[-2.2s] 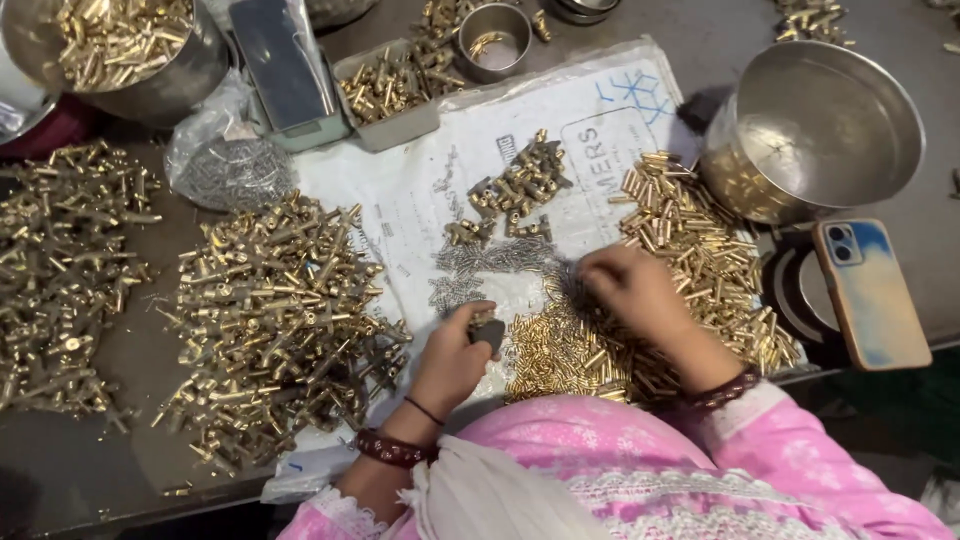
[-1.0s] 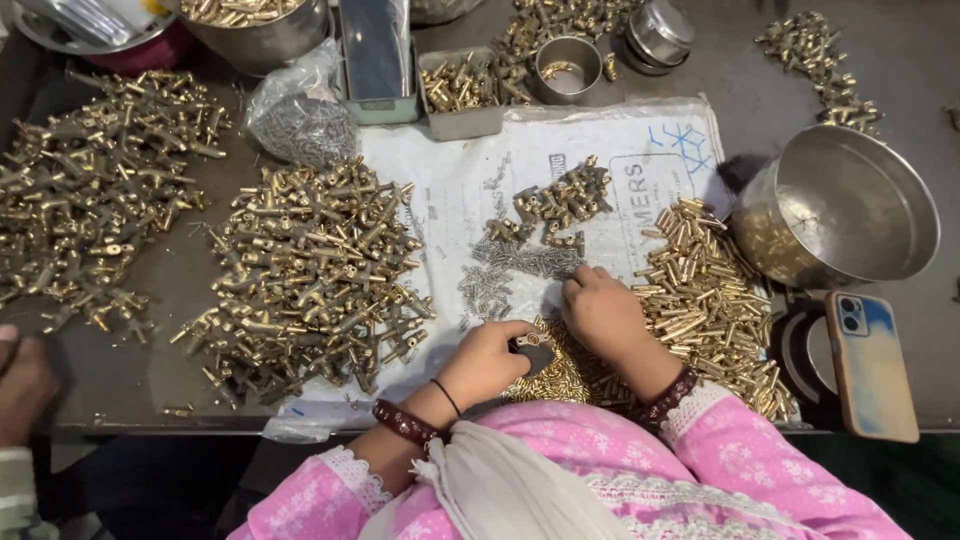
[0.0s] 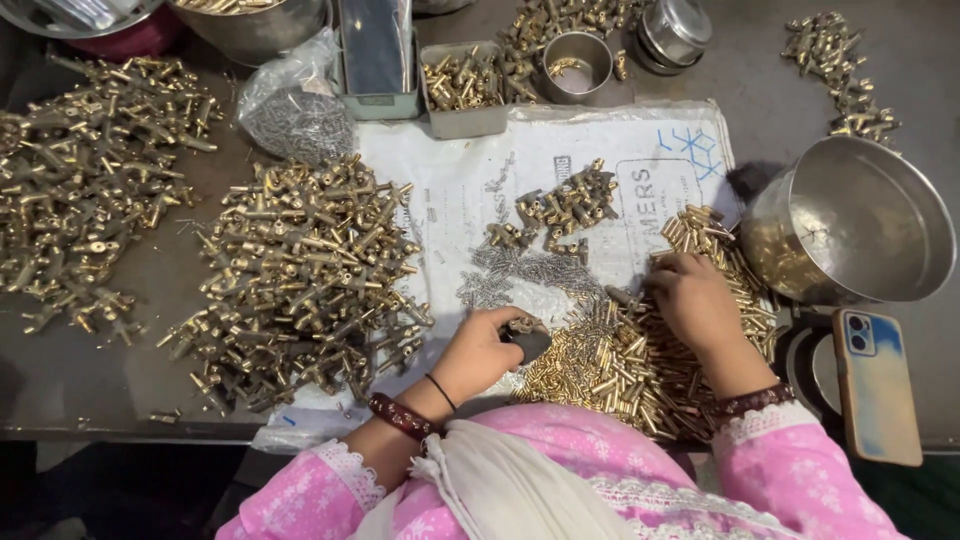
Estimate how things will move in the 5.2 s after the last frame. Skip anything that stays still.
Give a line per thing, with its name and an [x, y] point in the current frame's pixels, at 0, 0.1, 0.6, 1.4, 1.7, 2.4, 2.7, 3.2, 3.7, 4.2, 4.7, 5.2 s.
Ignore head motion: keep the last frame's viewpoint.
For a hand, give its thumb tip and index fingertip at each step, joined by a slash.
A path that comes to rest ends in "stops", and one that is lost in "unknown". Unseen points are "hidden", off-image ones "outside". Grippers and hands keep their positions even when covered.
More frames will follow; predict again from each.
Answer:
handful of brass fittings: [521, 326] [524, 329] [524, 331] [519, 358] [512, 358] [511, 342] [514, 355] [511, 364] [510, 350] [505, 353] [508, 359] [511, 365]
left hand: [530, 347]/[544, 332] [529, 353]/[544, 336] [522, 360]/[542, 337] [526, 330]/[542, 347] [512, 330]/[533, 350] [499, 319]/[522, 325] [501, 330]/[522, 332] [507, 334]/[529, 347] [515, 327]/[513, 349] [512, 328]/[510, 348] [507, 322]/[503, 347] [516, 338]/[512, 359]
right hand: [655, 290]/[649, 274] [652, 286]/[648, 274] [558, 324]/[548, 310] [570, 325]/[560, 282] [573, 314]/[573, 308] [540, 331]/[529, 318] [535, 347]/[532, 335] [532, 364]/[532, 348] [618, 321]/[607, 293] [713, 204]/[730, 171] outside [625, 300]/[626, 275]

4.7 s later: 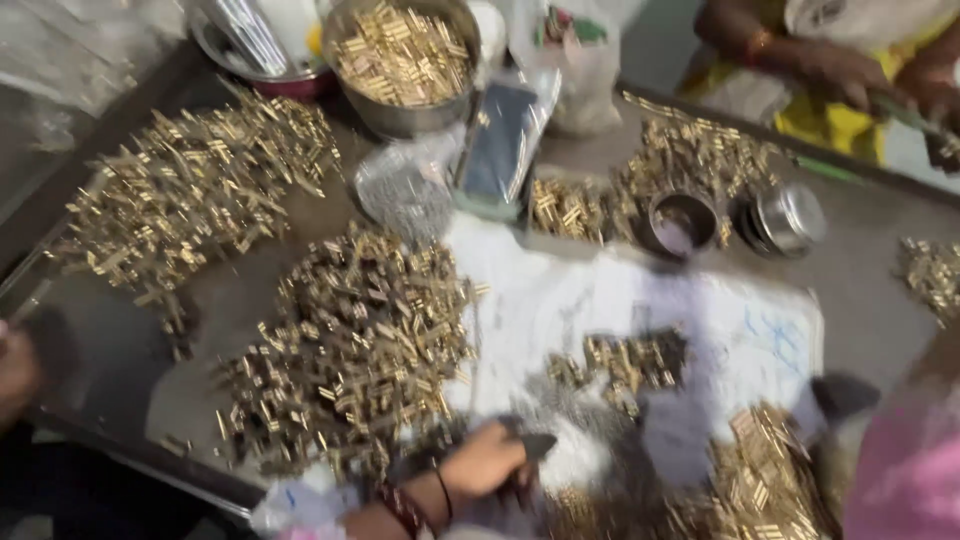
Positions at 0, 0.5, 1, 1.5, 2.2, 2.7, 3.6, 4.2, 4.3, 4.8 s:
handful of brass fittings: [532, 488] [533, 495] [537, 472] [544, 440] [542, 456] [543, 454] [545, 451] [559, 514] outside [519, 490]
brass T-shaped fitting: hidden hidden hidden [549, 440] [557, 454] [740, 421] [710, 360] stops
left hand: [540, 441]/[528, 466] [546, 466]/[536, 490] [541, 486]/[567, 483] [551, 464]/[566, 435] [547, 483]/[568, 467] [524, 455]/[542, 449] [547, 480]/[568, 470] outside/[569, 535] [554, 532]/outside [534, 461]/[544, 484]
right hand: [875, 185]/[898, 154] [672, 464]/[680, 438] [641, 408]/[640, 384] [606, 446]/[605, 420] [585, 468]/[584, 442] [736, 427]/[729, 413] [695, 439]/[704, 420] [590, 517]/[589, 500] [574, 533]/[575, 513] [597, 466]/[595, 451]

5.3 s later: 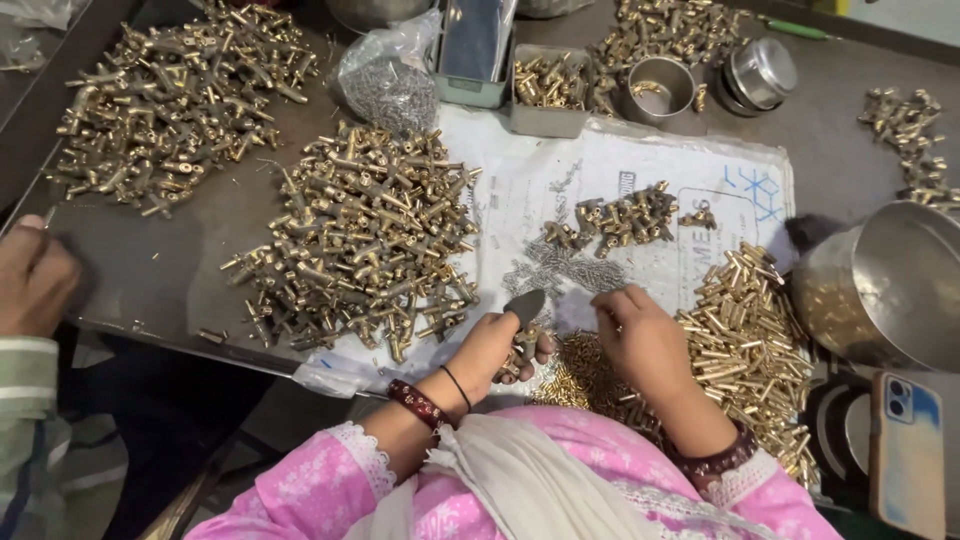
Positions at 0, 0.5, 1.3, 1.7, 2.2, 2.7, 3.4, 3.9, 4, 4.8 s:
handful of brass fittings: [523, 347] [514, 353] [519, 334] [526, 337] [529, 353] [532, 353] [520, 342] [516, 343] [511, 331] [542, 312]
left hand: [525, 320]/[544, 347] [515, 322]/[537, 348] [518, 302]/[539, 315] [523, 308]/[538, 322] [530, 307]/[544, 336] [541, 319]/[550, 345] [537, 317]/[557, 329] [529, 318]/[543, 329] [518, 307]/[532, 318] [554, 331]/[566, 305]
right hand: [601, 315]/[600, 305] [581, 327]/[585, 320] [552, 321]/[549, 307] [554, 324]/[558, 309] [551, 352]/[555, 339] [555, 345]/[559, 334] [609, 316]/[606, 304] [657, 279]/[661, 264] [654, 306]/[659, 282] [639, 295]/[637, 284]

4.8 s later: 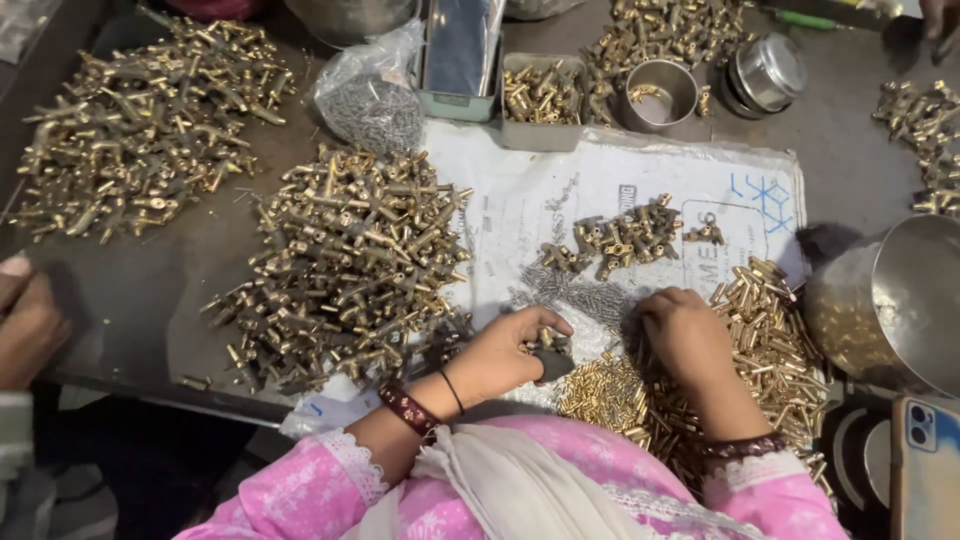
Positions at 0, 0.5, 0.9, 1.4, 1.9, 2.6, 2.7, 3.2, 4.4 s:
handful of brass fittings: [546, 342] [549, 360] [543, 350] [536, 333] [545, 362] [521, 355] [515, 349] [510, 355] [523, 368]
left hand: [559, 363]/[571, 334] [555, 383]/[575, 360] [549, 370]/[562, 347] [542, 353]/[553, 343] [541, 384]/[561, 355] [541, 332]/[554, 350] [529, 321]/[545, 340] [520, 317]/[539, 345] [536, 331]/[553, 344]
right hand: [648, 315]/[645, 303] [597, 365]/[592, 350] [652, 294]/[651, 286] [699, 341]/[705, 324] [605, 352]/[596, 326] [615, 336]/[613, 326] [608, 352]/[604, 340] [578, 367]/[581, 352] [553, 360]/[559, 348]

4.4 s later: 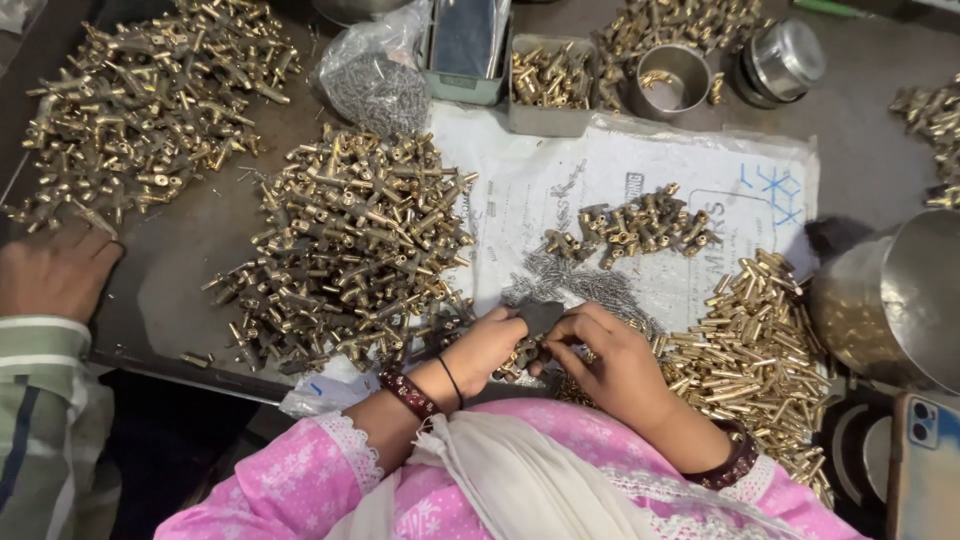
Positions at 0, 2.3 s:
left hand: [538, 319]/[555, 333] [525, 304]/[537, 327]
right hand: [554, 348]/[560, 335] outside

